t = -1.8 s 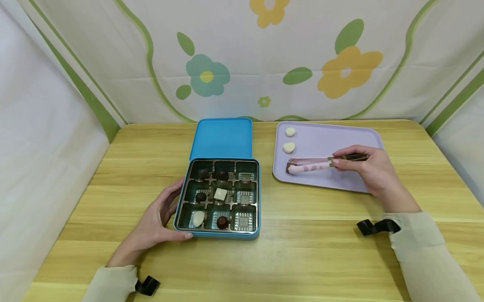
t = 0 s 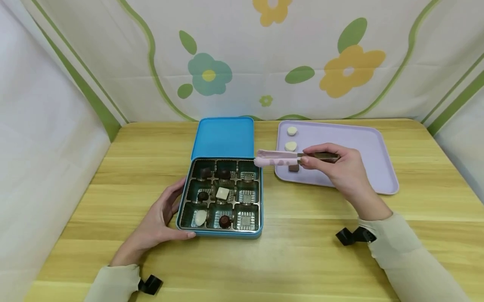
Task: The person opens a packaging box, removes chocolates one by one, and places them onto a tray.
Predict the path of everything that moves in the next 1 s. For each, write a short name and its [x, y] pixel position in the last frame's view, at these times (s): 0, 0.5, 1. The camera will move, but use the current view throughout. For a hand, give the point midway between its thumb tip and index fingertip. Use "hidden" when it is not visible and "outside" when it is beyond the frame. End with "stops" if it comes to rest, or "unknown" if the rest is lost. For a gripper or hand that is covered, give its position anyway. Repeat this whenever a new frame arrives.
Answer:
pink-tipped metal tongs: [296, 159] [269, 159] [256, 160]
right hand: [306, 157] [277, 157] [259, 157]

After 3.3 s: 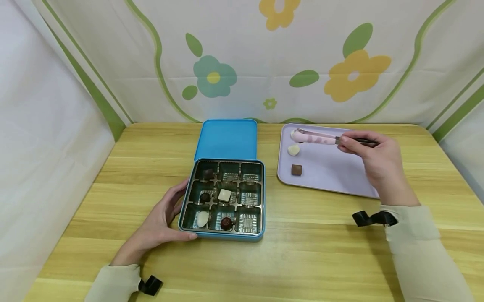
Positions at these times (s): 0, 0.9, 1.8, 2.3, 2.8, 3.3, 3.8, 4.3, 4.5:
pink-tipped metal tongs: [334, 138] [361, 140] [355, 144] [356, 143] [360, 141] [355, 141] [346, 151] [347, 147] [330, 146]
round glossy dark chocolate: [299, 133] [327, 138] [319, 144] [319, 137] [323, 133] stops
right hand: [344, 136] [370, 136] [364, 142] [365, 139] [369, 137] [363, 137] [353, 151] [352, 148] [334, 148]

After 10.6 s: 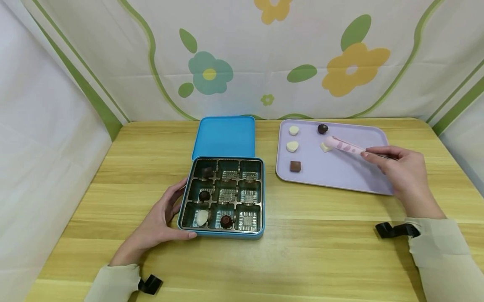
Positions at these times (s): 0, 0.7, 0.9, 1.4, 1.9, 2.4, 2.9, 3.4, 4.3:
pink-tipped metal tongs: [361, 152] [357, 149] [337, 153] [273, 192] [252, 206] [246, 198] [238, 211] [247, 201] [270, 184]
ridged round brown chocolate: [226, 221] [226, 221] [226, 221] [226, 221] [226, 221] [223, 217] [222, 218] [219, 215] [232, 190]
right hand: [364, 151] [362, 150] [343, 155] [277, 194] [253, 208] [250, 200] [239, 213] [252, 203] [277, 184]

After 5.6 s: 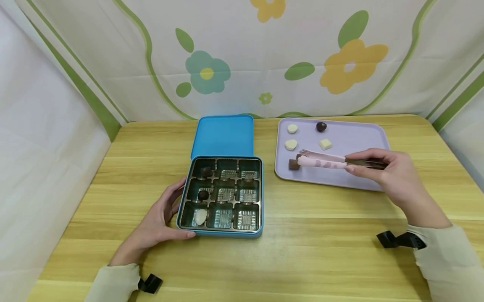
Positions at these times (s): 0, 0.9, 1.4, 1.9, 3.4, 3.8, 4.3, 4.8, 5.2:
pink-tipped metal tongs: [343, 162] [375, 167] [363, 169] [363, 169] [347, 168] [346, 168] [328, 170] [283, 172] [249, 164]
ridged round brown chocolate: [301, 157] [332, 160] [325, 164] stops
right hand: [349, 164] [383, 167] [371, 171] [370, 171] [353, 172] [352, 173] [335, 173] [287, 174] [253, 165]

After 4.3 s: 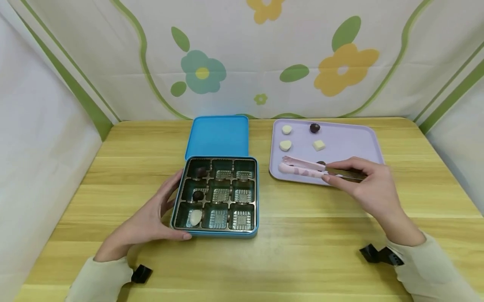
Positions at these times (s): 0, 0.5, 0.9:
pink-tipped metal tongs: [322, 170] [279, 172] [245, 164]
right hand: [328, 173] [283, 174] [249, 165]

